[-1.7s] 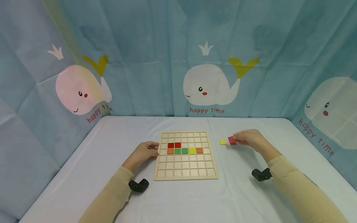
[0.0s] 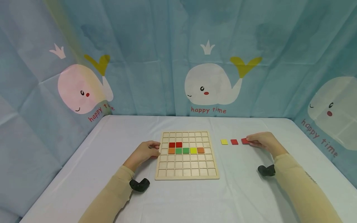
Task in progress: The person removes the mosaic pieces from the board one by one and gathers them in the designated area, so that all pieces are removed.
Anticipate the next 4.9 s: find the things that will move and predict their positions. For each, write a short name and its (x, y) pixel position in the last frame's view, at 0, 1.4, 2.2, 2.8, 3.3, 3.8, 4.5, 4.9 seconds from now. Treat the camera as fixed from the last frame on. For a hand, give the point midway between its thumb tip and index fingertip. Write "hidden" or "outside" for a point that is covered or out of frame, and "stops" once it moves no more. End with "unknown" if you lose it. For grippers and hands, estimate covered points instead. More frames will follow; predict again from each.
right hand: (246, 139) (245, 136) (215, 132) (195, 134) (186, 137) (180, 140) (177, 142) (177, 143)

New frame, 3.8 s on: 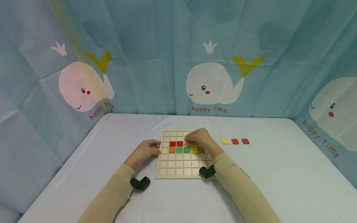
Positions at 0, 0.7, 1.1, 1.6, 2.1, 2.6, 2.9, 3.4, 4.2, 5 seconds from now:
red square mosaic tile: (180, 144) (180, 144) (180, 144) (179, 144) (180, 144) (179, 144) (179, 143) (180, 142) (191, 143) (202, 140)
right hand: (181, 139) (178, 141) (178, 142) (178, 142) (178, 142) (177, 141) (177, 141) (178, 140) (189, 141) (200, 138)

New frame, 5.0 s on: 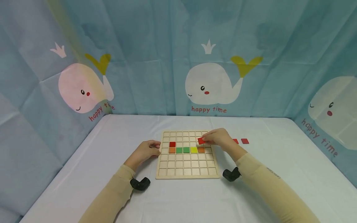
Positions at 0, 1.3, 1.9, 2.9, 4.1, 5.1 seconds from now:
red square mosaic tile: (201, 141) (221, 141) (229, 141) (240, 139) (255, 139) (255, 140)
right hand: (199, 138) (220, 139) (228, 139) (240, 137) (255, 137) (257, 138)

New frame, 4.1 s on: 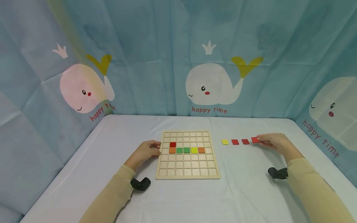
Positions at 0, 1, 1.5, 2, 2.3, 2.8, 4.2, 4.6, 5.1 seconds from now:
right hand: (256, 138) (258, 139) (258, 137) (245, 131) (234, 132) (221, 134) (194, 136) (185, 136) (178, 140)

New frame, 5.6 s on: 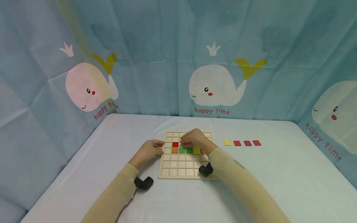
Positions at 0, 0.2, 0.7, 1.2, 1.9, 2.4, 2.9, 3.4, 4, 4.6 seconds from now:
red square mosaic tile: (175, 144) (175, 144) (175, 144) (175, 144) (175, 144) (177, 143) (187, 142) (196, 142) (203, 142) (214, 142)
right hand: (177, 141) (175, 141) (173, 143) (173, 143) (172, 142) (174, 141) (184, 140) (195, 140) (202, 140) (212, 139)

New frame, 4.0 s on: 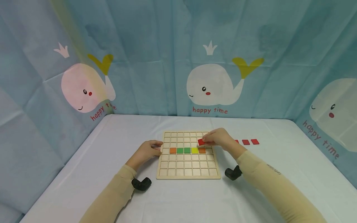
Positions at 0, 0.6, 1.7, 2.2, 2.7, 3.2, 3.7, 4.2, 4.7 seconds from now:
red square mosaic tile: (201, 142) (212, 142) (224, 143) (231, 142) (238, 141) (245, 139) (251, 139) (257, 139) (260, 139)
right hand: (199, 139) (210, 139) (223, 141) (230, 141) (238, 139) (246, 137) (252, 136) (257, 135) (261, 136)

